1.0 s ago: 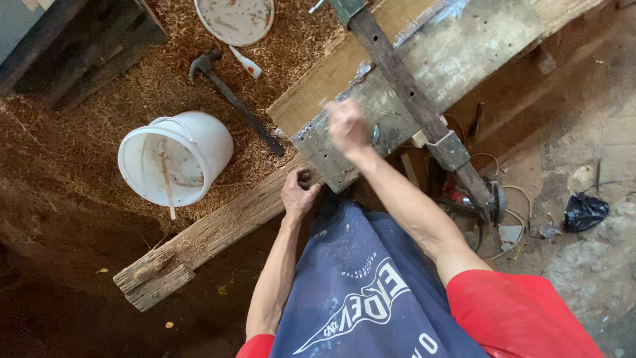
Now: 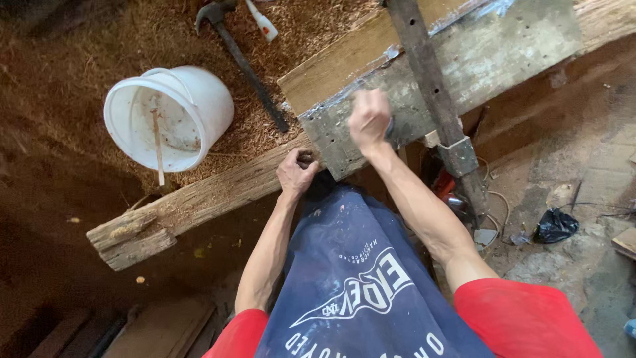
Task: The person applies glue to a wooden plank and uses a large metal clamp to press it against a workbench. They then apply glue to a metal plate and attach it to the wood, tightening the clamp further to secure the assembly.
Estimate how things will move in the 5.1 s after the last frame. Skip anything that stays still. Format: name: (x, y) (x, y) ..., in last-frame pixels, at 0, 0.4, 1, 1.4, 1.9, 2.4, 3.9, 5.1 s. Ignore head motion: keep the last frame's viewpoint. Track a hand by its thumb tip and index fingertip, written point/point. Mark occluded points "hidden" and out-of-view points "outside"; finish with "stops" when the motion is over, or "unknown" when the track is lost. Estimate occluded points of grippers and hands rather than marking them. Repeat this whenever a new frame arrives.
thin wooden stick: (313, 82) (301, 82) (301, 93) stops
metal crank handle of the bar clamp: hidden hidden hidden (450, 218) (436, 221) (429, 223) (478, 270) (519, 285)
left hand: (315, 162)/(309, 153) (293, 155)/(293, 151) (420, 178)/(436, 159) (458, 196)/(481, 187) (494, 186)/(498, 181) (489, 196)/(492, 191) (460, 199)/(482, 189) (467, 212)/(484, 205)
right hand: (355, 100)/(352, 102) (309, 97)/(309, 94) (459, 219)/(489, 211) (442, 210)/(443, 208) (401, 218)/(401, 219) (388, 220)/(393, 225) (445, 286)/(453, 287) (541, 309)/(516, 319)

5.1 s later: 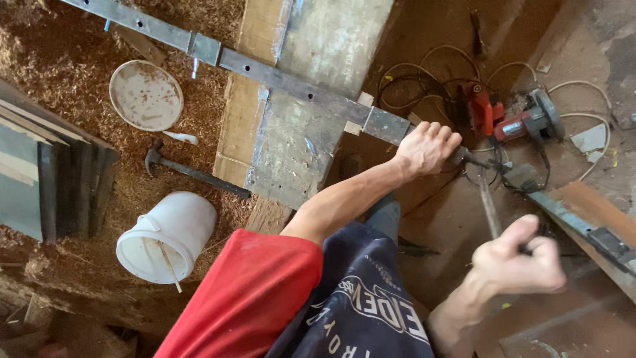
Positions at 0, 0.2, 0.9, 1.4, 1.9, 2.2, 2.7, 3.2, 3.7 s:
metal crank handle of the bar clamp: (490, 209) (508, 194) (469, 190) (468, 176) (501, 132) (505, 110) (507, 88) (500, 79) (504, 63)
left hand: (440, 155)/(451, 139) (443, 152)/(452, 138) (447, 142)/(444, 135) (447, 139)/(447, 135) (442, 147)/(444, 141) (444, 142)/(448, 137) (449, 135)/(449, 133) (448, 132)/(448, 127) (306, 164)/(310, 164)
right hand: (530, 223)/(513, 247) (557, 200)/(545, 215) (516, 180)/(502, 203) (521, 176)/(511, 190) (559, 58)/(559, 66) (566, 18)/(570, 23) outside outside (446, 119)/(459, 116)

